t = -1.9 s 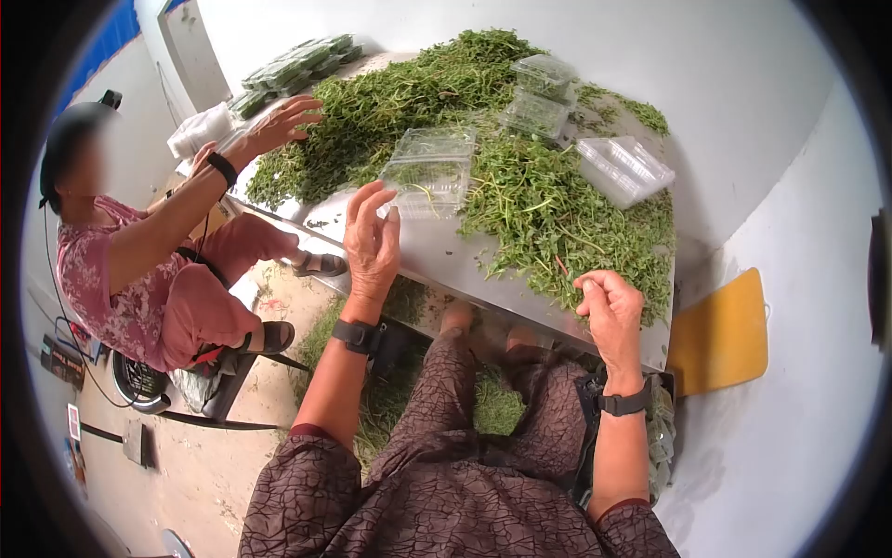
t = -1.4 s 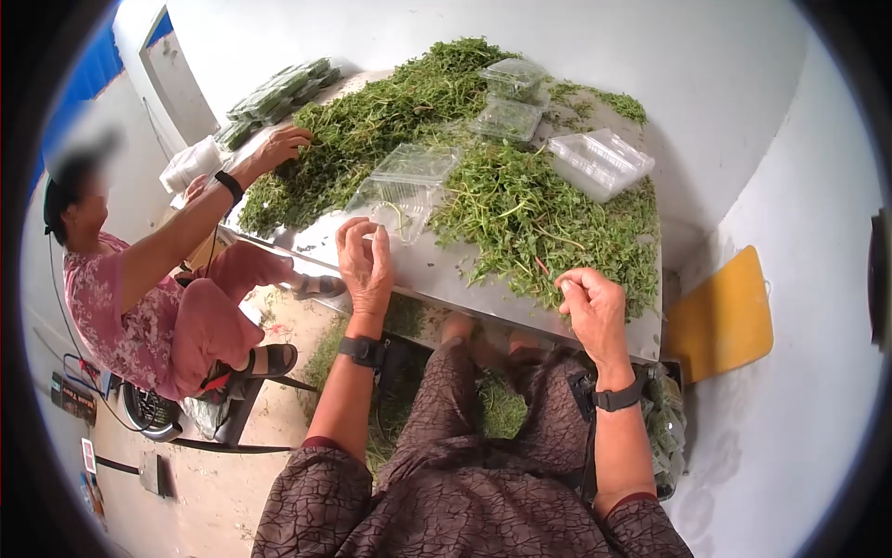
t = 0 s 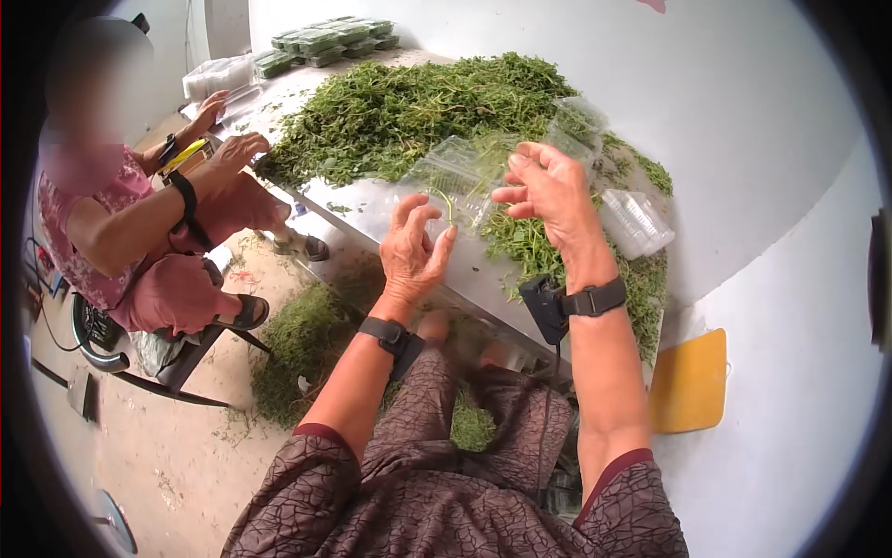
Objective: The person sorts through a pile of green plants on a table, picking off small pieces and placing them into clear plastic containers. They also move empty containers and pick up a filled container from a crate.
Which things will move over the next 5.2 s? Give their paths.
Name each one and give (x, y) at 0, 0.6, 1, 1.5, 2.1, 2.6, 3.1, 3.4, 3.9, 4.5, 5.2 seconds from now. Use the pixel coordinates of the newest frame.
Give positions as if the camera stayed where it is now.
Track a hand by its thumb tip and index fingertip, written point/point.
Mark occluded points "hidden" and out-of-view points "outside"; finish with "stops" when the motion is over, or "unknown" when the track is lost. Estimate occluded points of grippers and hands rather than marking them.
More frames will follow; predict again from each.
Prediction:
green sprig with a curved pale stem: hidden hidden hidden hidden hidden hidden (547, 223) (568, 200) (558, 157) (431, 184) (431, 184)
left hand: (449, 231)/(436, 214) (445, 228)/(426, 201) (429, 222)/(420, 200) (434, 245)/(433, 223) (462, 235)/(461, 212) (464, 240)/(451, 222) (460, 241)/(453, 219) (457, 239)/(454, 220) (460, 241)/(455, 222) (460, 238)/(455, 220) (458, 253)/(454, 237)
right hand: (516, 155)/(513, 152) (595, 295)/(585, 297) (577, 321)/(576, 320) (579, 324)/(579, 321) (574, 322)/(571, 321) (586, 268)/(592, 248) (549, 230)/(559, 234) (593, 201)/(587, 207) (583, 156)/(575, 156) (521, 204)/(512, 208) (492, 248)/(496, 234)

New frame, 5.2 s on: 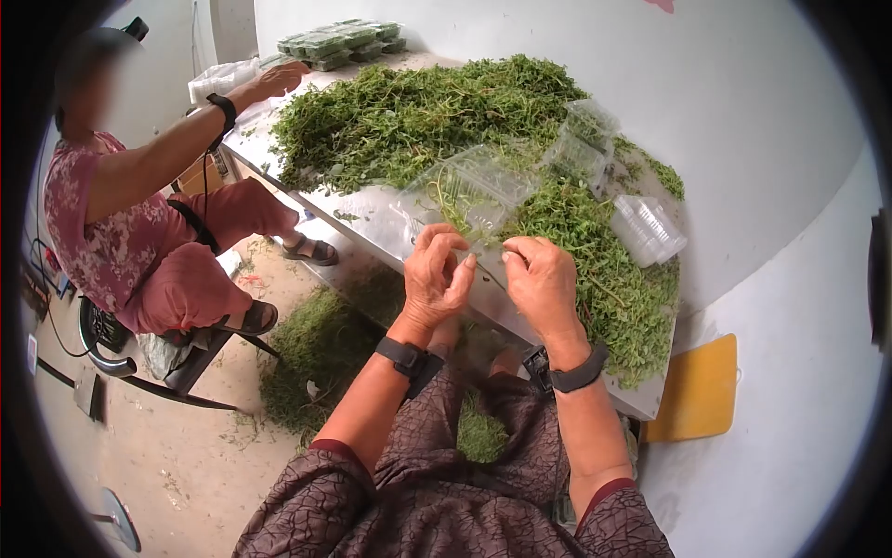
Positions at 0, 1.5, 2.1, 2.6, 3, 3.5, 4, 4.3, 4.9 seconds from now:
left hand: (468, 262)/(463, 245) (474, 290)/(475, 250) (467, 248)/(459, 247) (454, 228)/(446, 225) (456, 243)/(439, 245) (475, 254)/(469, 241) (443, 292)/(451, 254) (458, 293)/(460, 255) (471, 280)/(489, 260)
right hand: (502, 257)/(506, 243) (497, 278)/(501, 258) (502, 309)/(501, 296) (501, 309)/(501, 297) (502, 311)/(502, 298) (503, 309)/(502, 298) (504, 308)/(501, 296) (503, 308)/(501, 296) (509, 303)/(504, 292)

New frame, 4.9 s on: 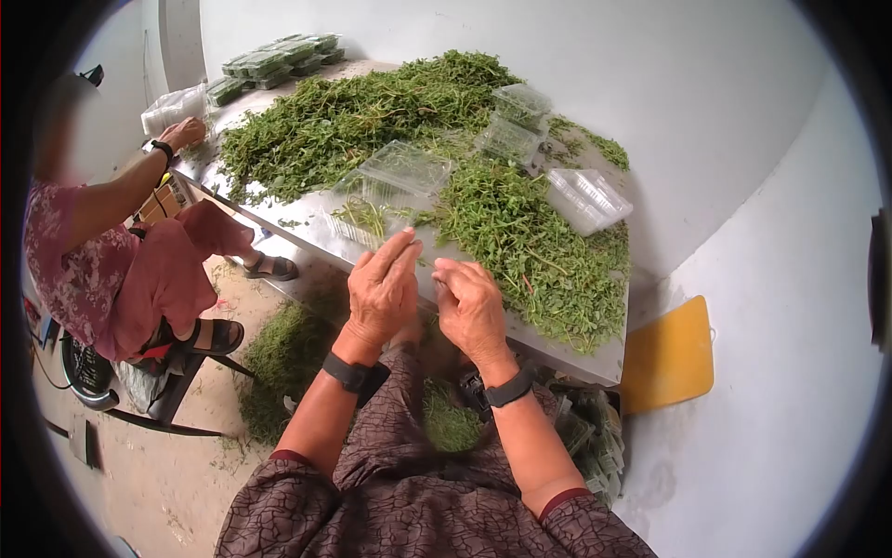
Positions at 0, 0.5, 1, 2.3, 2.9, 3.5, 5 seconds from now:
thin green sprig: hidden hidden (501, 227) (486, 203) hidden hidden hidden
long-stemmed green sprig: hidden hidden hidden hidden (538, 256) (555, 242) (491, 390)
left hand: (404, 265)/(416, 243) (450, 253)/(455, 233) (452, 257)/(455, 234) (453, 259)/(456, 247) (453, 255)/(456, 246) (455, 253)/(456, 246) (456, 396)/(464, 390)
right hand: (445, 284)/(439, 274) (474, 267)/(471, 252) (503, 230)/(510, 216) (502, 195)/(501, 200) (554, 266)/(558, 266) (581, 262)/(579, 263) (520, 393)/(525, 389)

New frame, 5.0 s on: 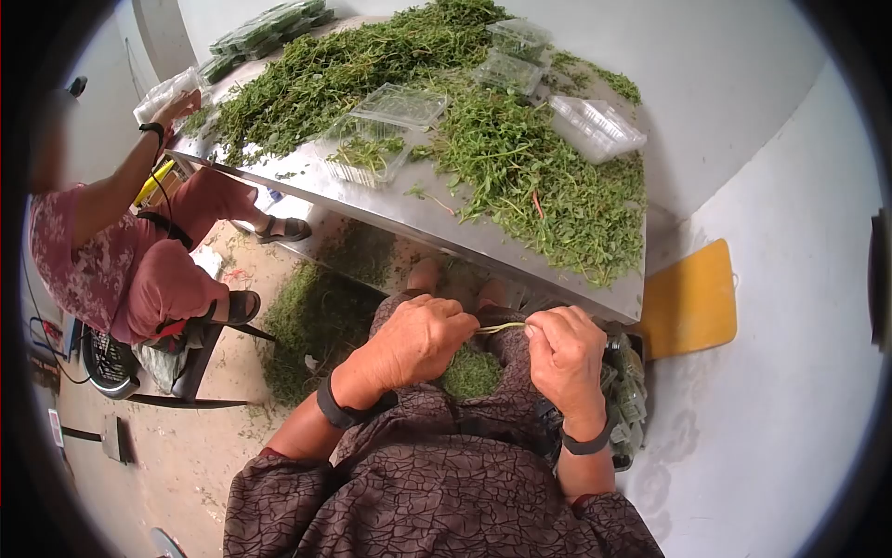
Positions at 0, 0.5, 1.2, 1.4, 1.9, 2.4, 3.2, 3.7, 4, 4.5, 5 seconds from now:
long-stemmed green sprig: (499, 326) (480, 335) (491, 296) (422, 233) (378, 140) (381, 150) hidden hidden hidden hidden hidden
leafy sprig with a reddish stem: (537, 204) (537, 204) (537, 204) (537, 204) (537, 204) (537, 204) (537, 204) (537, 204) (537, 204) (542, 200) (564, 203)
left hand: (462, 335)/(470, 327) (462, 306)/(461, 303) (485, 280)/(499, 295) (405, 196)/(423, 205) (372, 128)/(385, 114) (399, 243)/(408, 231) (437, 316)/(441, 315) (446, 312)/(451, 309) (449, 318)/(449, 315) (448, 309)/(450, 307) (447, 311)/(448, 308)
right hand: (530, 329)/(534, 324) (503, 354)/(504, 351) (499, 333)/(493, 336) (509, 331)/(500, 336) (501, 336)/(494, 343) (523, 310)/(522, 307) (588, 428)/(593, 431) (639, 349)/(637, 348) (581, 243)/(582, 237) (555, 208)/(560, 212) (570, 216)/(569, 214)

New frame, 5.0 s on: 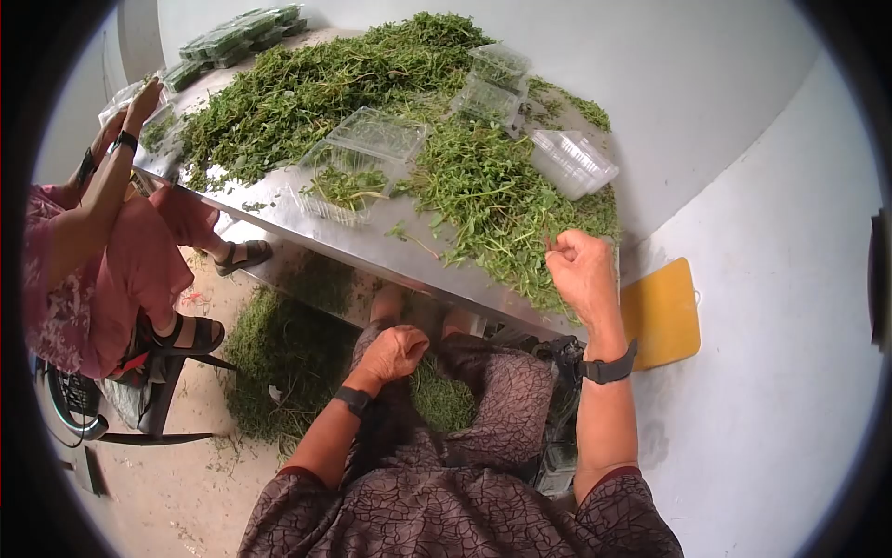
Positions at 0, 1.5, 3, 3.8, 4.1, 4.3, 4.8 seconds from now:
leafy sprig with a reddish stem: (548, 244) (423, 280) (414, 304) (461, 285) (456, 296) (455, 306) (456, 329)
branched leafy green sprig: hidden hidden (503, 155) (491, 271) (472, 309) (471, 312) (469, 319)
left hand: (424, 347)/(424, 345) (419, 297)/(440, 278) (410, 313)/(427, 317) (455, 286)/(477, 269) (441, 297)/(466, 272) (444, 312)/(462, 283) (457, 336)/(472, 331)
right hand: (554, 257)/(552, 255) (471, 328)/(465, 321) (510, 158)/(509, 159) (518, 263)/(510, 257) (487, 328)/(485, 318) (475, 348)/(465, 340) (472, 367)/(464, 361)

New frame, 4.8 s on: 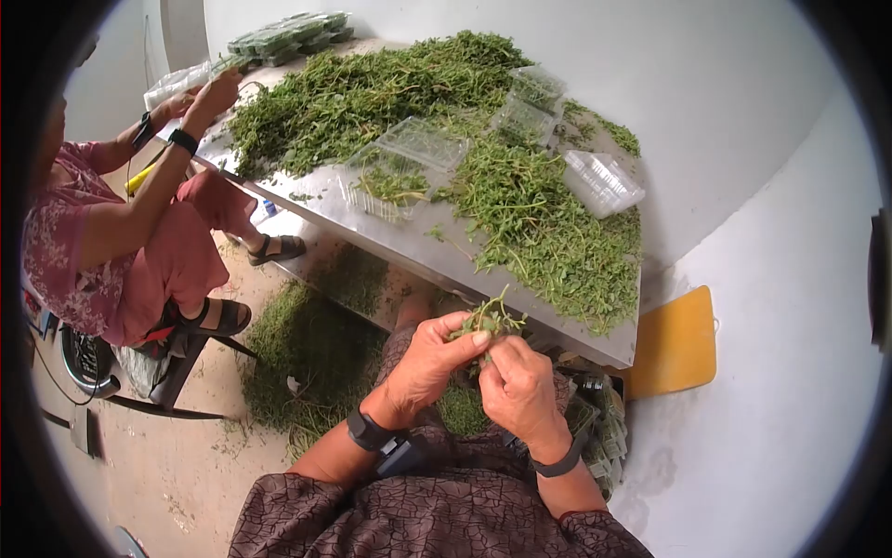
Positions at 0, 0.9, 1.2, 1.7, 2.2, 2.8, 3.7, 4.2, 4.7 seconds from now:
leafy sprig with a reddish stem: (484, 324) (474, 408) (464, 409) (430, 362) (443, 257) hidden hidden hidden hidden
branched leafy green sprig: (496, 315) (484, 402) (473, 401) (436, 353) (450, 250) hidden hidden hidden hidden
heap of loose green leaf scraps: (585, 272) (585, 272) (585, 272) (585, 272) (585, 272) (578, 274) (498, 319) hidden hidden
left hand: (484, 330)/(498, 327) (481, 417)/(478, 424) (474, 419)/(472, 428) (440, 372)/(444, 375) (451, 268)/(443, 261) (476, 235)/(464, 228) (478, 241)/(461, 227) (476, 242)/(464, 223) (476, 243)/(465, 231)
right hand: (495, 361)/(488, 355) (502, 409)/(502, 394) (507, 415)/(506, 402) (568, 401)/(573, 393) (637, 331)/(643, 312) (619, 247)/(625, 233) (521, 329)/(520, 281) (605, 309)/(616, 286) (599, 249)/(599, 232)

